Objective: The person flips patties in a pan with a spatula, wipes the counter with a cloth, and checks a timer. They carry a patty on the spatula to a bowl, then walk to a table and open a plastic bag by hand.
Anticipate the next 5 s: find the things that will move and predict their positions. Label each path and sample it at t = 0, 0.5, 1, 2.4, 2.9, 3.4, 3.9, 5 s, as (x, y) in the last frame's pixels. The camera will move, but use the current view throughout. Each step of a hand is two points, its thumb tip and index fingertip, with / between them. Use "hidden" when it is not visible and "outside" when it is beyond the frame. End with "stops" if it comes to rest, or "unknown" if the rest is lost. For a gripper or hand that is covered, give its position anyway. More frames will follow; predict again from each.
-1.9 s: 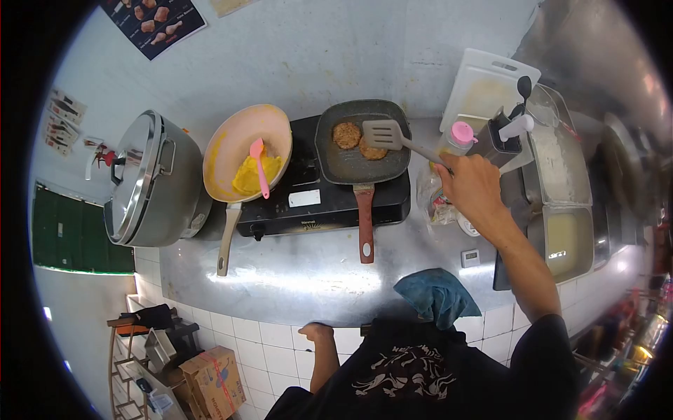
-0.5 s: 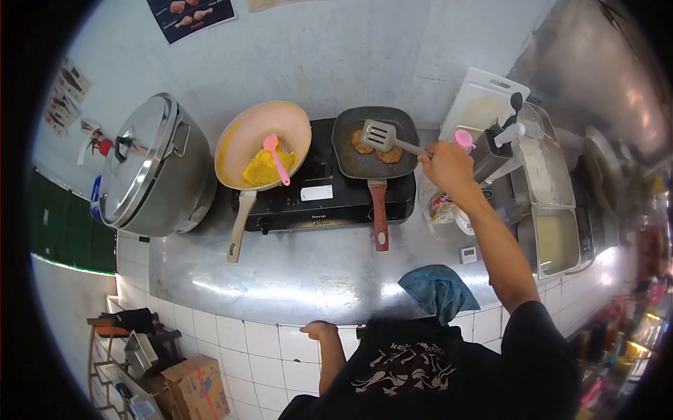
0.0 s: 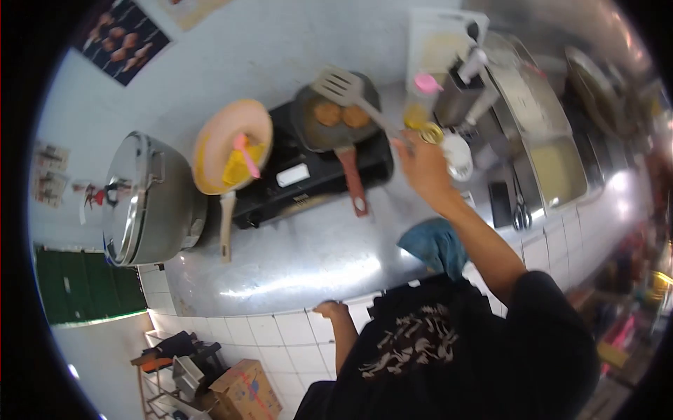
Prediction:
grey slotted spatula: (360, 102) (367, 160) (381, 146) (367, 155) (370, 152) (371, 106) (354, 111) (352, 115)
brown round patty: (327, 112) (327, 112) (327, 112) (327, 112) (327, 112) (327, 112) (327, 112) (311, 130)
left hand: (309, 299)/(318, 291) (329, 343)/(333, 347) (339, 360)/(341, 366) (354, 371)/(358, 378) (354, 365)/(358, 370) (350, 334)/(351, 336) (363, 325)/(371, 330) (358, 334)/(367, 335)
right hand: (395, 140)/(402, 134) (386, 198)/(378, 201) (389, 186)/(387, 191) (376, 195)/(374, 198) (380, 191)/(377, 196) (413, 132)/(410, 130) (382, 103)/(380, 101) (379, 92)/(383, 95)

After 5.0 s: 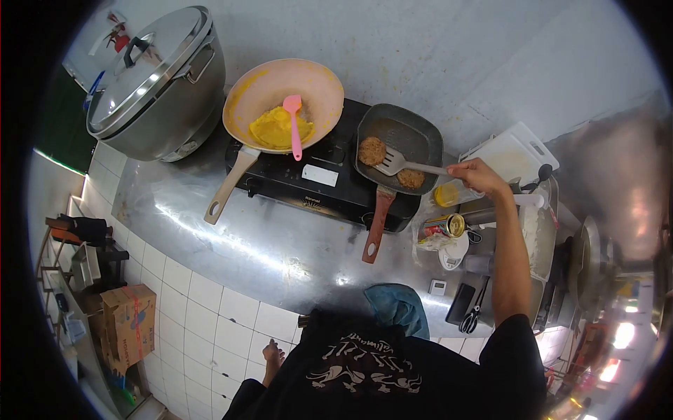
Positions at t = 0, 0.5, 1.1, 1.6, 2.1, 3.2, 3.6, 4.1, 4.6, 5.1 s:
grey slotted spatula: (413, 166) (457, 146) (446, 139) (439, 134) (454, 156) (444, 165) (454, 154) (426, 175) (441, 171) (421, 176)
brown round patty: (371, 151) (412, 133) (383, 133) stops
brown round patty: (411, 177) (411, 177) (411, 177) (411, 177) (411, 177) (407, 152) (385, 163) (385, 163) (385, 163) (385, 154)
left hand: (272, 336)/(278, 340) (273, 337)/(275, 342) (273, 344)/(278, 350) (273, 349)/(279, 356) (268, 343)/(272, 348) (269, 341)/(274, 348) (271, 340)/(276, 346) (271, 343)/(278, 349) (295, 325)/(289, 332) (350, 243)/(355, 254)
right hand: (451, 169)/(449, 170) (487, 153)/(493, 155) (474, 155)/(478, 156) (472, 156)/(476, 155) (496, 152)/(497, 148) (478, 181)/(477, 188) (496, 176)/(498, 175) (463, 199)/(465, 199) (477, 178)/(480, 176) (460, 188)/(459, 194)

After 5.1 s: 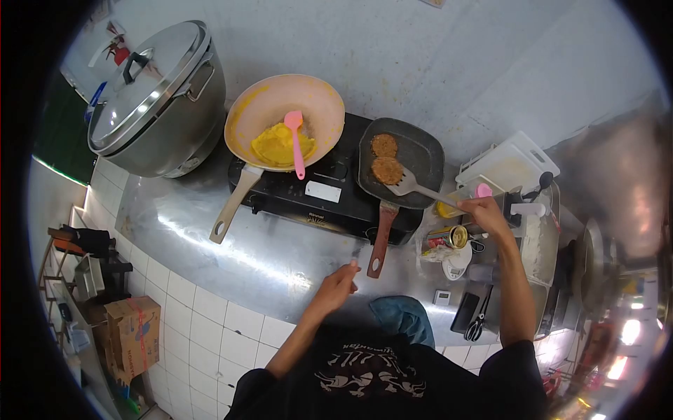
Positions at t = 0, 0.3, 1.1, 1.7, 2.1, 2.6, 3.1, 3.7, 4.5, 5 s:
grey slotted spatula: (423, 190) (429, 161) (433, 173) (414, 165) (415, 171) (418, 184) (417, 184) (420, 197) stops
brown round patty: (384, 146) (384, 146) (384, 146) (383, 142) (389, 143) (393, 158) (398, 158) stops
brown round patty: (387, 170) (392, 144) (384, 148) (387, 143) (393, 145) (398, 161) stops
left hand: (355, 259)/(359, 269) (364, 265)/(364, 272) (379, 269)/(374, 266) (378, 266)/(371, 263) (379, 269)/(371, 264) (369, 273)/(358, 260) (350, 284)/(338, 273) (354, 277)/(354, 273) (375, 238)/(371, 241) (367, 231)/(367, 237)
right hand: (462, 201)/(461, 206) (465, 172)/(467, 174) (467, 171)/(476, 180) (444, 176)/(445, 183) (444, 192)/(443, 201) (447, 208)/(446, 217) (441, 205)/(443, 212) (446, 243)/(463, 231) (461, 320)/(455, 319) (464, 305)/(458, 305)

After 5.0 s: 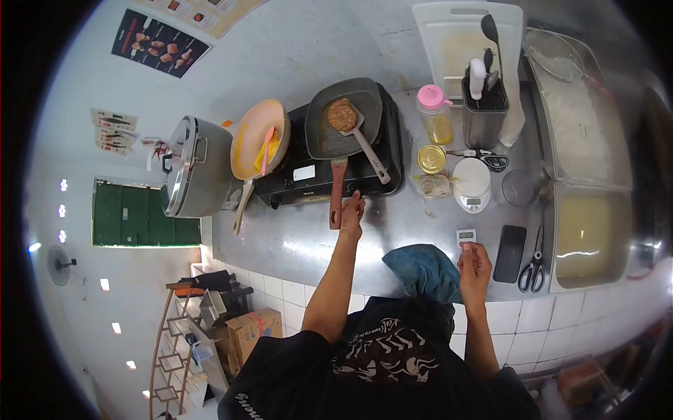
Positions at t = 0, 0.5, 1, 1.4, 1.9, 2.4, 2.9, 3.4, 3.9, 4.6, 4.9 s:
grey slotted spatula: (362, 142) (362, 142) (360, 134) (357, 134) (354, 134) (361, 129) (360, 123) (367, 131) (364, 132) (364, 141) (359, 141)
left hand: (353, 189)/(358, 195) (360, 197)/(347, 194) (306, 281)/(307, 282) (290, 284)/(310, 279) (277, 277)/(300, 275) (276, 278)/(299, 280) (274, 278)/(296, 280) (275, 277)/(298, 280) (276, 276)/(298, 280) (282, 272)/(300, 276) (287, 257)/(304, 262)
right hand: (466, 244)/(460, 246) (423, 219)/(422, 222) (368, 147)/(393, 154) (362, 154)/(383, 162) (364, 151)/(376, 161) (376, 143)/(390, 145) (380, 137)/(391, 144) (384, 146)/(401, 149) (380, 149)/(396, 147) (382, 158)/(397, 152) (371, 158)/(389, 155)

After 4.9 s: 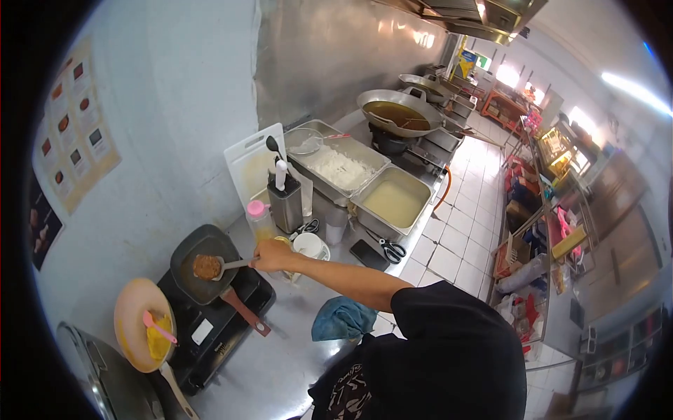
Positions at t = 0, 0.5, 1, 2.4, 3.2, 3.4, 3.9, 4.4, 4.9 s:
grey slotted spatula: (231, 265) (225, 264) (236, 262) (511, 391) (536, 299) (534, 268) (534, 208) (529, 181) (523, 158)
brown round patty: (203, 266) (206, 263) (208, 261) (488, 369) (522, 279) (521, 251) (518, 198) (515, 176) (511, 153)
brown round patty: (208, 268) (204, 263) (213, 262) (491, 374) (524, 282) (523, 254) (521, 200) (517, 177) (513, 155)
left hand: (255, 417)/(270, 416) outside outside (338, 417)/(324, 419) (471, 266)/(455, 263) (464, 267)/(447, 265) (444, 254)/(436, 262) (466, 206)/(460, 214) (478, 174)/(473, 181)
right hand: (251, 261)/(258, 255) (247, 263)/(257, 255) (253, 264)/(261, 262) (545, 400)/(544, 401) (560, 298)/(558, 304) (556, 265)/(555, 271) (553, 199)/(553, 203) (544, 170)/(544, 173) (535, 149)/(536, 152)

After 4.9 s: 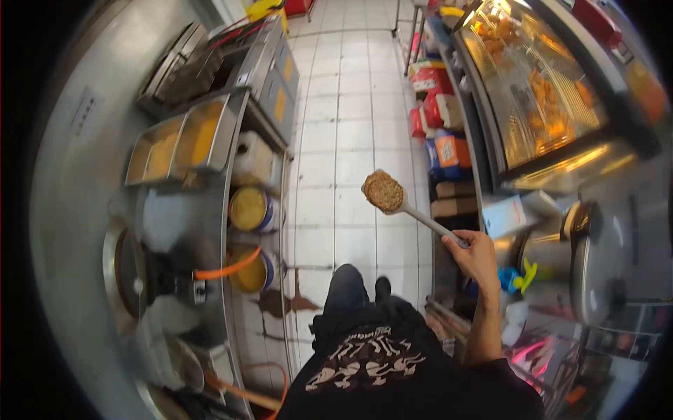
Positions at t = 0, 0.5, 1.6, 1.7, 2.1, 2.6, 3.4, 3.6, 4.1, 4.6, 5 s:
grey slotted spatula: (416, 215) (428, 81) (460, 21) (460, 20) (461, 21) (458, 30) stops
brown round patty: (379, 188) (410, 84) (466, 41) (467, 41) (465, 43) (463, 51) (464, 49) (466, 49) hidden hidden hidden
brown round patty: (385, 193) (412, 74) (465, 23) (466, 23) (466, 24) (466, 32) stops
left hand: (307, 339)/(309, 346) (299, 198)/(298, 213) (362, 40)/(353, 48) (369, 37)/(361, 46) (386, 27)/(378, 33) (391, 23)/(382, 28) (389, 23)/(382, 28) (389, 25)/(380, 29) (377, 16)/(371, 22) (358, 0)/(356, 5) outside
right hand: (448, 236)/(456, 233) (443, 83)/(449, 90) (455, 21)/(455, 28) (455, 20)/(456, 27) (453, 23)/(452, 28) (448, 31)/(447, 38) (443, 27)/(443, 36) (442, 35)/(439, 48) (401, 42)/(393, 49) (395, 32)/(393, 35) (390, 23)/(391, 27)

